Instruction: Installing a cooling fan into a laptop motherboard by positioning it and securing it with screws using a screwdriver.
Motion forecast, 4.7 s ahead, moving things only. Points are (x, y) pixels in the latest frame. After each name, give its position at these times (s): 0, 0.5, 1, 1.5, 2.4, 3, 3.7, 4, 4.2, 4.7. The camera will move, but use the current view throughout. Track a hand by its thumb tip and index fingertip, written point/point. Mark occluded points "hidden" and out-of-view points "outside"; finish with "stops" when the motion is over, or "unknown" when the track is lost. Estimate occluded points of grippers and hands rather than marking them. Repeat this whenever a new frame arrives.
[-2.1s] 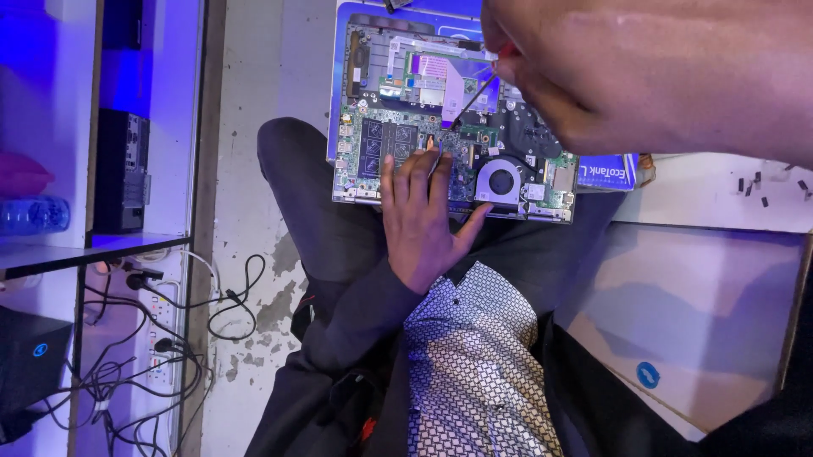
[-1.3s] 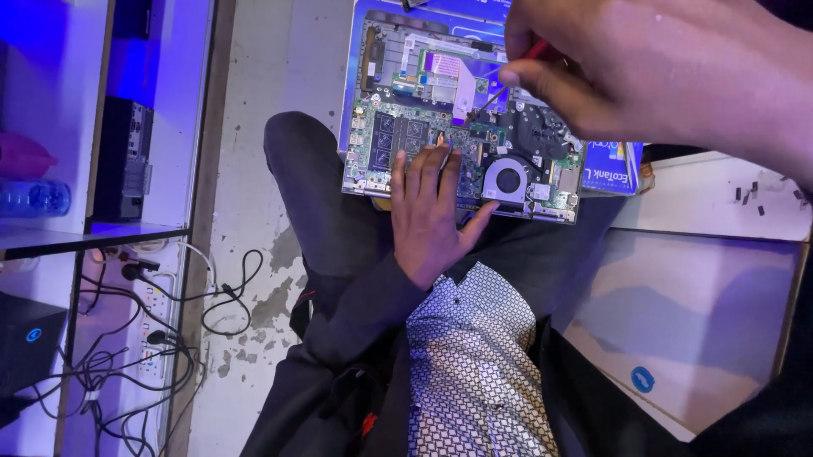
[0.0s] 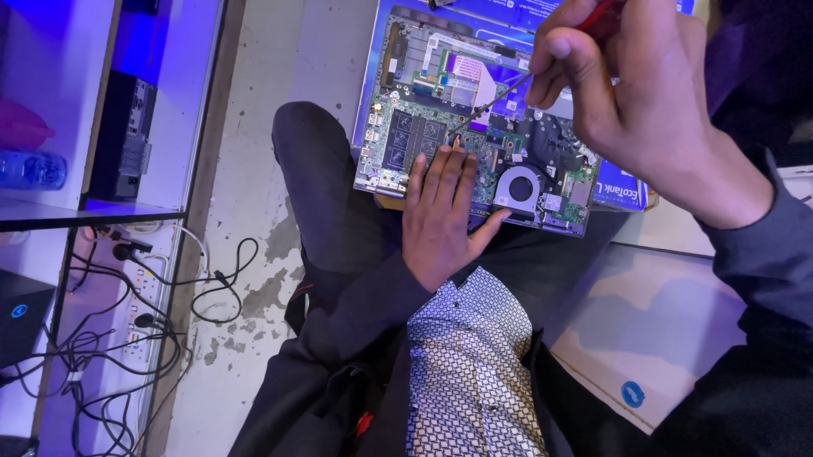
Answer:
red-handled screwdriver: (549, 66) (519, 69) (525, 61) (529, 41) (525, 63) (517, 58) (515, 69) (528, 60) (525, 61) (573, 137)
left hand: (506, 210)/(470, 157) (507, 209)/(472, 158) (508, 209)/(472, 158) (506, 208)/(466, 159) (505, 210)/(466, 160) (505, 209)/(465, 162) (510, 210)/(470, 160) (515, 205)/(441, 154) (514, 207)/(444, 158) (506, 207)/(453, 162)
right hand: (548, 29)/(569, 21) (555, 59)/(537, 48) (546, 37)/(524, 18) (565, 49)/(521, 18) (562, 59)/(503, 42) (547, 46)/(551, 58) (539, 58)/(537, 41) (561, 47)/(560, 39) (547, 58)/(533, 32) (587, 124)/(621, 85)

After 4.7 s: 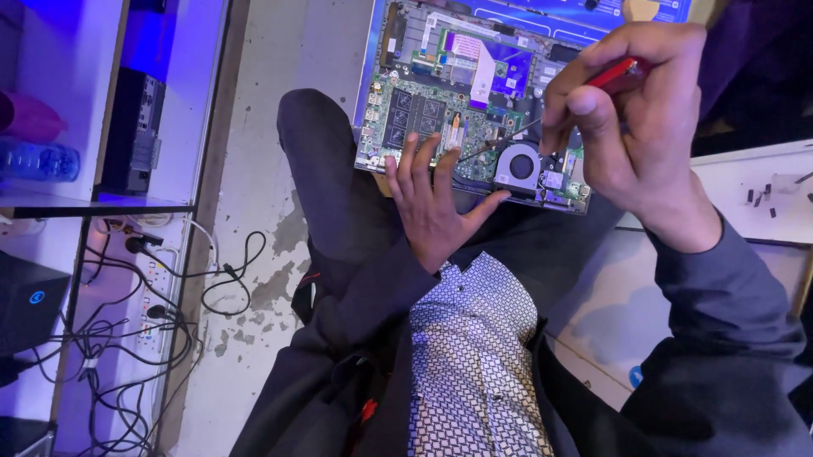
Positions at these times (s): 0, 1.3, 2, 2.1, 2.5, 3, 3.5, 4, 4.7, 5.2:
red-handled screwdriver: (565, 109) (557, 133) (540, 111) (533, 105) (519, 125) (517, 130) (527, 128) (531, 135) (524, 128) (526, 127)
right hand: (578, 95)/(611, 55) (559, 144)/(572, 121) (542, 116)/(553, 99) (535, 117)/(543, 91) (524, 96)/(581, 104) (552, 115)/(524, 93) (584, 151)/(558, 109) (532, 116)/(592, 112) (563, 110)/(540, 83) (591, 128)/(549, 90)

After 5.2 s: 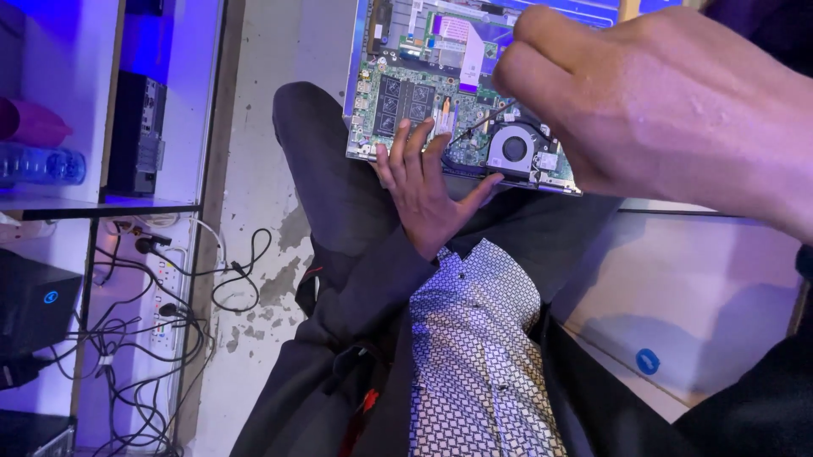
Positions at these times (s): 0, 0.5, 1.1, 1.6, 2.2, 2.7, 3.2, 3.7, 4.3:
red-handled screwdriver: (516, 102) (505, 111) (518, 90) (516, 92) (518, 93) (494, 113) (486, 109) (498, 91) (505, 108)
left hand: (502, 176)/(445, 135) (504, 176)/(433, 131) (474, 159)/(436, 133) (478, 163)/(439, 132) (476, 164)/(439, 133) (476, 163)/(438, 132) (467, 170)/(434, 133) (473, 110)/(478, 93) (496, 124)/(489, 105)
right hand: (583, 97)/(536, 61) (518, 110)/(523, 84) (513, 76)/(548, 34) (513, 78)/(544, 35) (511, 83)/(542, 39) (503, 93)/(527, 93) (469, 88)/(544, 73) (523, 74)/(510, 52) (477, 87)/(529, 80)

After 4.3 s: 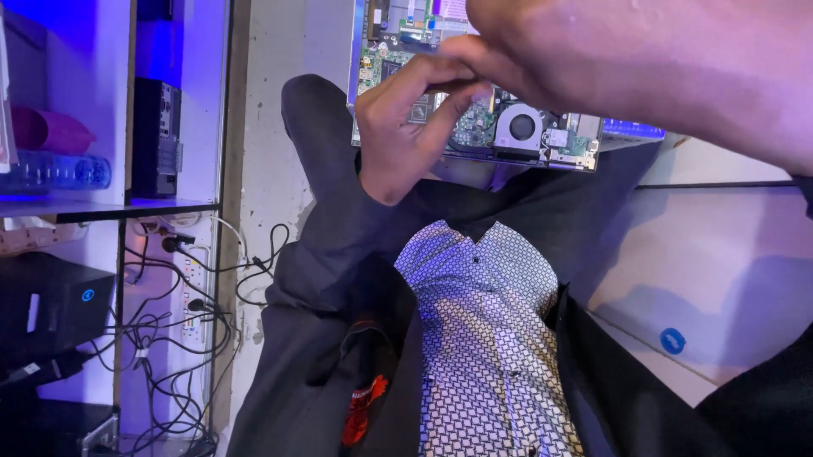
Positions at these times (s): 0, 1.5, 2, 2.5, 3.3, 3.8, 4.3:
red-handled screwdriver: (489, 74) (495, 64) (560, 135) (507, 143) (509, 144) (607, 157) (590, 185)
left hand: (480, 92)/(469, 72) (429, 101)/(422, 67) (468, 135)/(473, 117) (462, 132)/(464, 115) (463, 119)/(466, 111) (473, 111)/(480, 108) (473, 106)/(480, 106)
right hand: (458, 54)/(512, 41) (525, 59)/(529, 42) (534, 132)/(532, 110) (489, 130)/(487, 115) (482, 119)/(478, 114) (556, 133)/(561, 126) (550, 163)/(551, 153)

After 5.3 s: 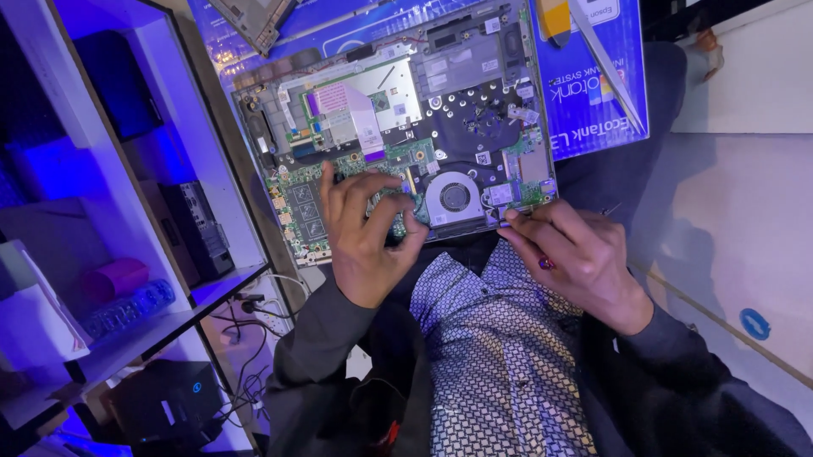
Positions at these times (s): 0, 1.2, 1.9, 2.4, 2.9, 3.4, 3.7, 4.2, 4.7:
red-handled screwdriver: (568, 246) (541, 290) (521, 279) (521, 284) (508, 244) (496, 249) (494, 253) (568, 283) (666, 323)
left hand: (404, 205)/(409, 209) (449, 264)/(449, 266) (445, 220)/(440, 202) (445, 221)/(440, 203) (436, 219)/(443, 210) (441, 228)/(442, 216) (438, 226)/(436, 226) (424, 252)/(444, 232) (461, 285)/(455, 286)
right hand: (513, 222)/(515, 222) (508, 254)/(490, 245) (493, 249)/(483, 234) (487, 255)/(481, 239) (419, 229)/(383, 200) (409, 220)/(370, 189) (405, 221)/(367, 188) (401, 228)/(365, 205) (630, 275)/(615, 246)

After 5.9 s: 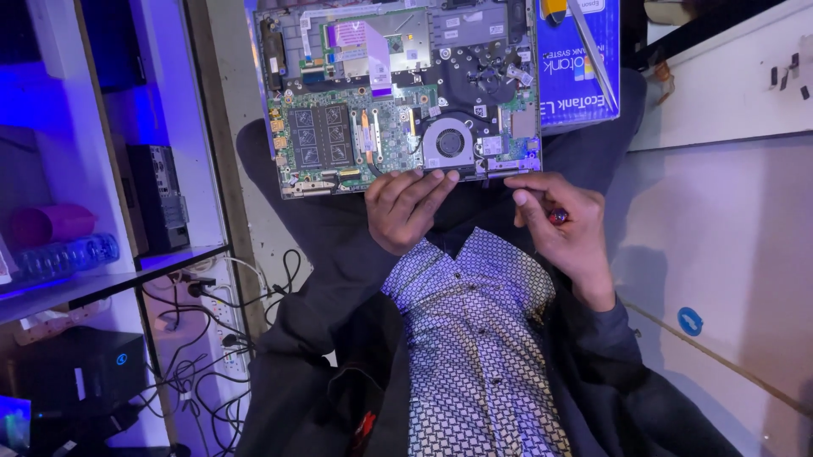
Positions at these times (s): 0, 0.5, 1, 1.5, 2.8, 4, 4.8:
red-handled screwdriver: (561, 220) (514, 207) (509, 204) (515, 198) (511, 210) (504, 225) (499, 222)
left hand: (428, 189)/(457, 174) (430, 190)/(450, 178) (433, 168)/(442, 155) (432, 163)/(446, 153) (439, 182)/(423, 146) (418, 188)/(420, 192) (407, 231)/(416, 233)
right hand: (518, 189)/(504, 180) (472, 178)/(472, 168) (466, 171)/(466, 168) (465, 171)/(466, 169) (470, 171)/(468, 170) (468, 186)/(471, 181) (475, 196)/(475, 187)

